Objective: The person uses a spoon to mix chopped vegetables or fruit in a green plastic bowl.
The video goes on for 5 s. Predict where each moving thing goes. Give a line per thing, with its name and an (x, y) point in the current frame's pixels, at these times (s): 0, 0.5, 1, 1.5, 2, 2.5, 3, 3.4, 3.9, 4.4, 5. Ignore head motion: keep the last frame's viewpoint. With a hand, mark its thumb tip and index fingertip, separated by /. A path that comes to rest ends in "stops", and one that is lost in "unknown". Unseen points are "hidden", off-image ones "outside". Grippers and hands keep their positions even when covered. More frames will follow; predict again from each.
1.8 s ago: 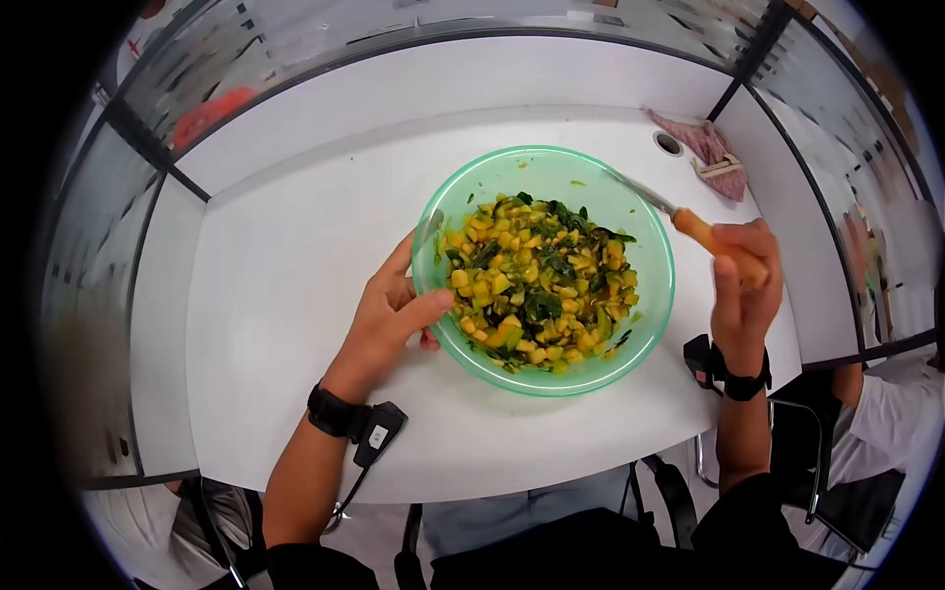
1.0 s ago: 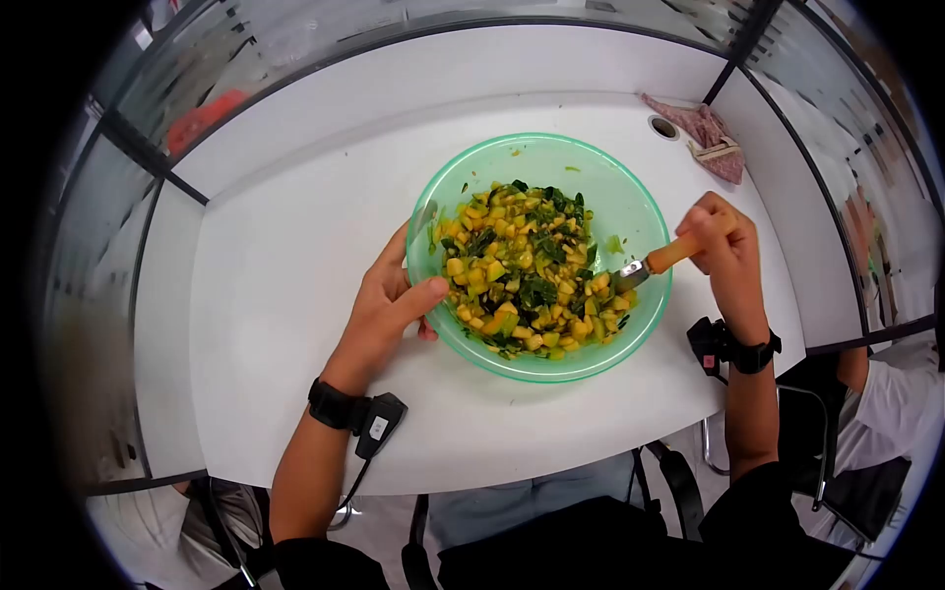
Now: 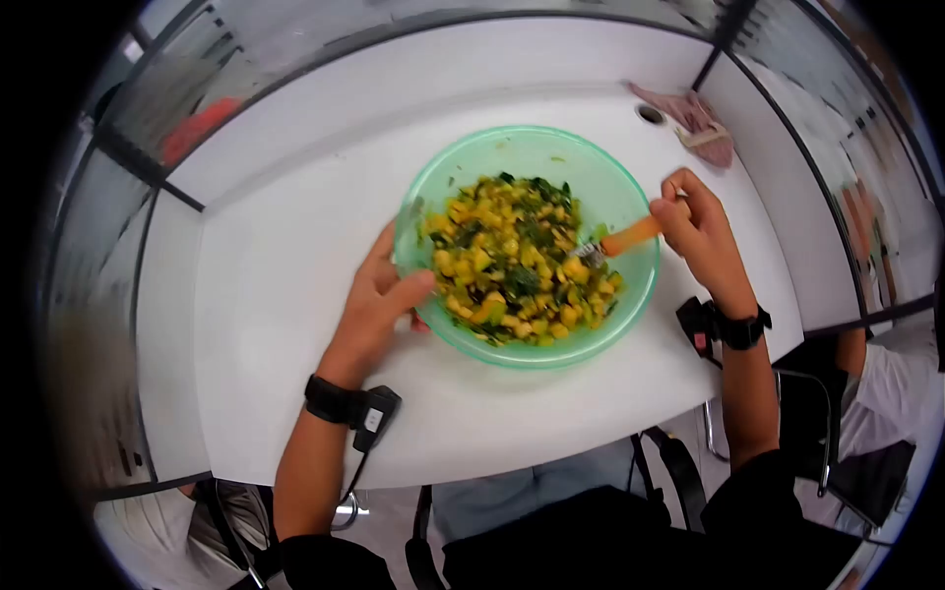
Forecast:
small knife with wooden handle: (617, 242) (617, 235) (616, 230) (642, 192) (641, 192) (617, 207) (597, 212) (599, 203) (627, 274) stops
left hand: (432, 266)/(414, 207) (432, 263)/(416, 205) (433, 264)/(418, 206) (434, 264)/(416, 203) (434, 265)/(418, 207) (432, 265)/(416, 206) (432, 265)/(415, 206) (408, 247)/(409, 205) (377, 247)/(393, 218) (369, 273)/(371, 238) (375, 267)/(374, 230)
right hand: (652, 203)/(666, 209) (658, 186)/(666, 223) (661, 181)/(661, 217) (701, 161)/(682, 194) (723, 168)/(694, 157) (677, 198)/(664, 185) (645, 221)/(639, 195) (650, 210)/(648, 153) unknown

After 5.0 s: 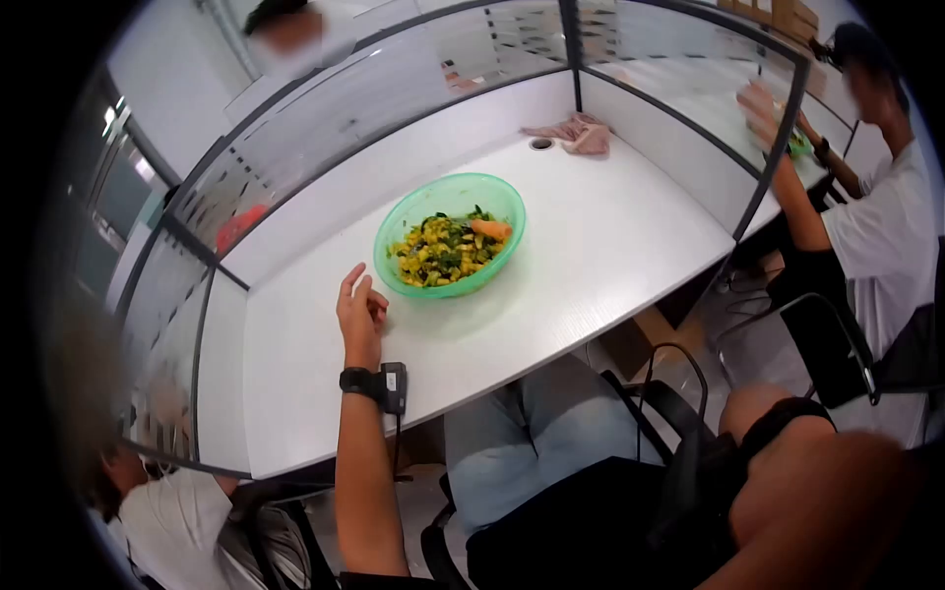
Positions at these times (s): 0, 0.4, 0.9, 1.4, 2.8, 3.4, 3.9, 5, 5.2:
small knife with wooden handle: (480, 227) (480, 227) (480, 227) (480, 227) (480, 227) (479, 138) (481, 154) (523, 156) (520, 168)
left hand: (367, 272)/(366, 259) (369, 274)/(370, 263) (383, 260)/(381, 250) (378, 254)/(378, 244) (399, 210)/(414, 224) (413, 222)/(422, 236) (420, 230)/(431, 239) stops
right hand: outside outside (786, 553)/(754, 557) (812, 555)/(784, 567) (585, 123)/(566, 99) (500, 138)/(499, 133) (512, 156)/(508, 147) (538, 131)/(558, 143) (532, 141)/(554, 157)

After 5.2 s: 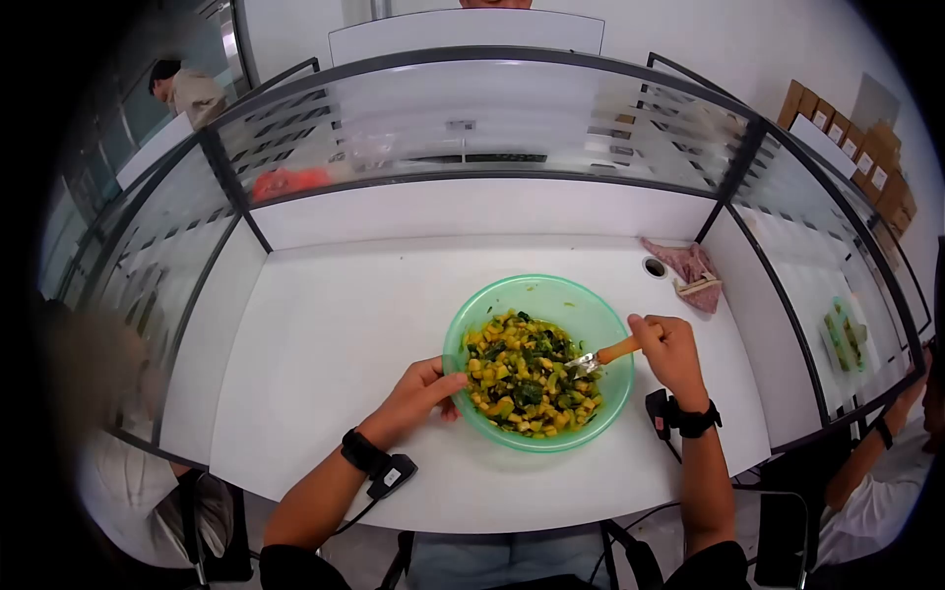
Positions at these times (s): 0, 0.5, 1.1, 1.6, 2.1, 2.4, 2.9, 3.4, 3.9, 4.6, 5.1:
small knife with wooden handle: (607, 355) (598, 355) (602, 317) (606, 373) (616, 354) (587, 384) (616, 347) (601, 392) (613, 388) (589, 391) (606, 355)
right hand: (632, 316)/(644, 339) (628, 311)/(641, 347) (636, 312)/(635, 302) (637, 336)/(635, 343) (618, 350)/(620, 352) (593, 381)/(598, 376) (615, 346)/(617, 347) (605, 368)/(613, 384) (615, 358)/(618, 378) (590, 383)/(588, 381) (600, 351)/(605, 353)

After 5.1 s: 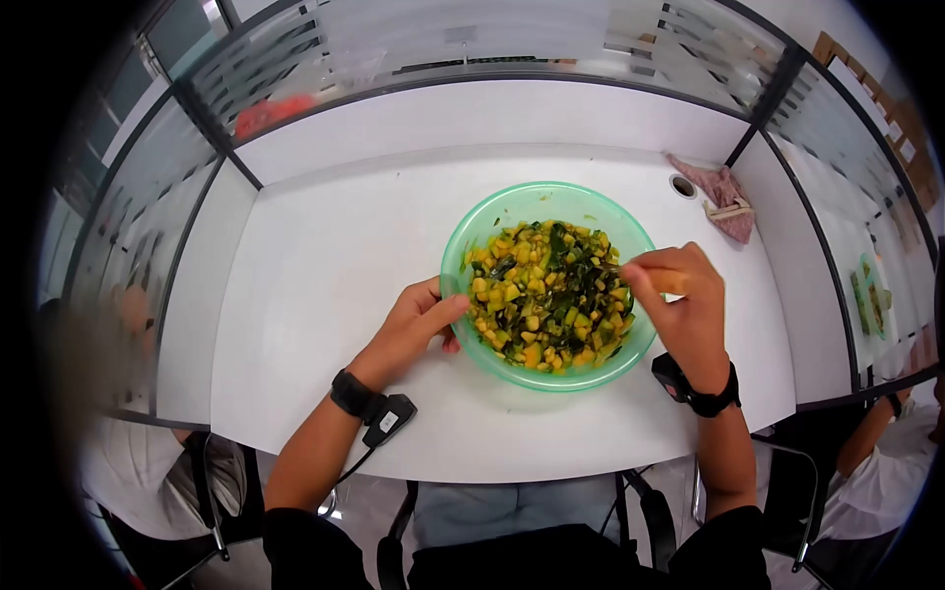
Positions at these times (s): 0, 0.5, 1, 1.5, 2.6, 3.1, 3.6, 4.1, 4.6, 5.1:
small knife with wooden handle: (636, 276) (557, 327) (607, 275) (611, 307) (634, 254) (624, 332) (663, 263) (619, 328) (639, 278) (607, 319)
right hand: (629, 272)/(635, 275) (575, 359)/(568, 322) (616, 285)/(618, 274) (612, 309)/(617, 310) (628, 271)/(634, 259) (635, 309)/(632, 312) (664, 254)/(670, 259) (623, 310)/(627, 315) (629, 272)/(639, 274) (606, 312)/(613, 317)

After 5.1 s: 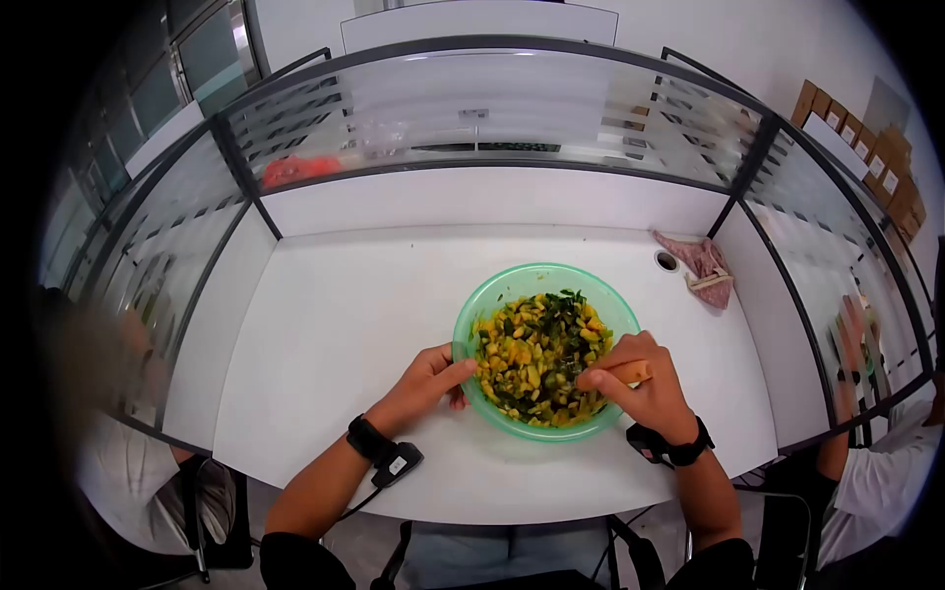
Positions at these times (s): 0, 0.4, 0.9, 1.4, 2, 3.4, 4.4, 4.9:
small knife with wooden handle: (592, 381) (599, 344) (605, 349) (585, 384) (634, 339) (608, 372) (634, 339) (593, 386)
right hand: (591, 375)/(597, 379) (601, 346)/(606, 341) (604, 354)/(605, 346) (592, 388)/(592, 377) (644, 326)/(642, 331) (613, 355)/(616, 361) (634, 328)/(638, 337) (595, 386)/(596, 381)

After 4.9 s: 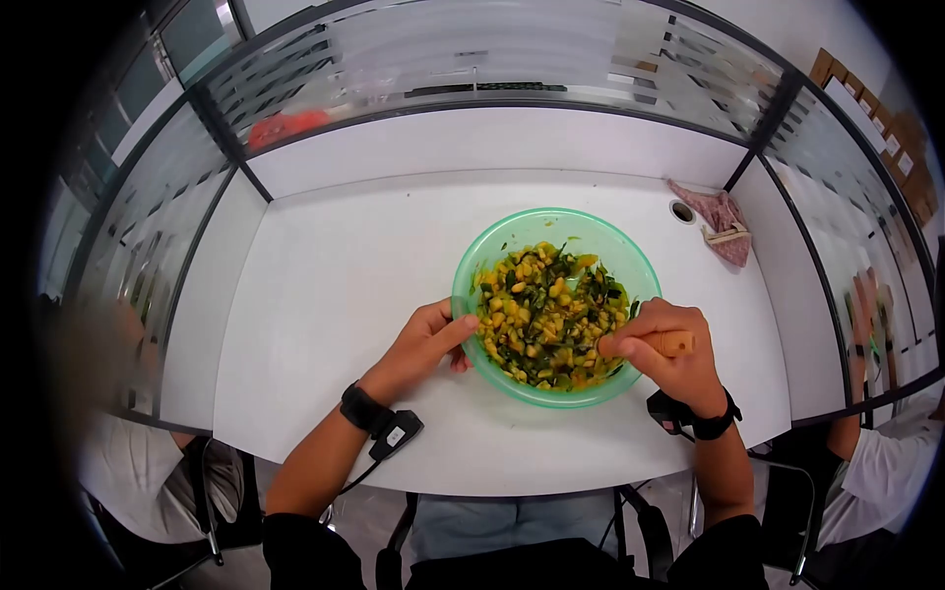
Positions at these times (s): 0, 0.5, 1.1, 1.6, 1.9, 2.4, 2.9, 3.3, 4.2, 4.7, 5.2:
small knife with wooden handle: (611, 347) (651, 300) (616, 355) (661, 291) (660, 324) (610, 330) (604, 308) (635, 345) (626, 351) (601, 302) (593, 332)
right hand: (614, 346)/(615, 341) (650, 289)/(659, 297) (631, 326)/(625, 345) (667, 279)/(669, 289) (668, 285)/(662, 311) (616, 329)/(614, 327) (610, 321)/(614, 313) (638, 326)/(637, 339) (622, 341)/(628, 338) (609, 323)/(612, 302) (609, 335)/(607, 322)

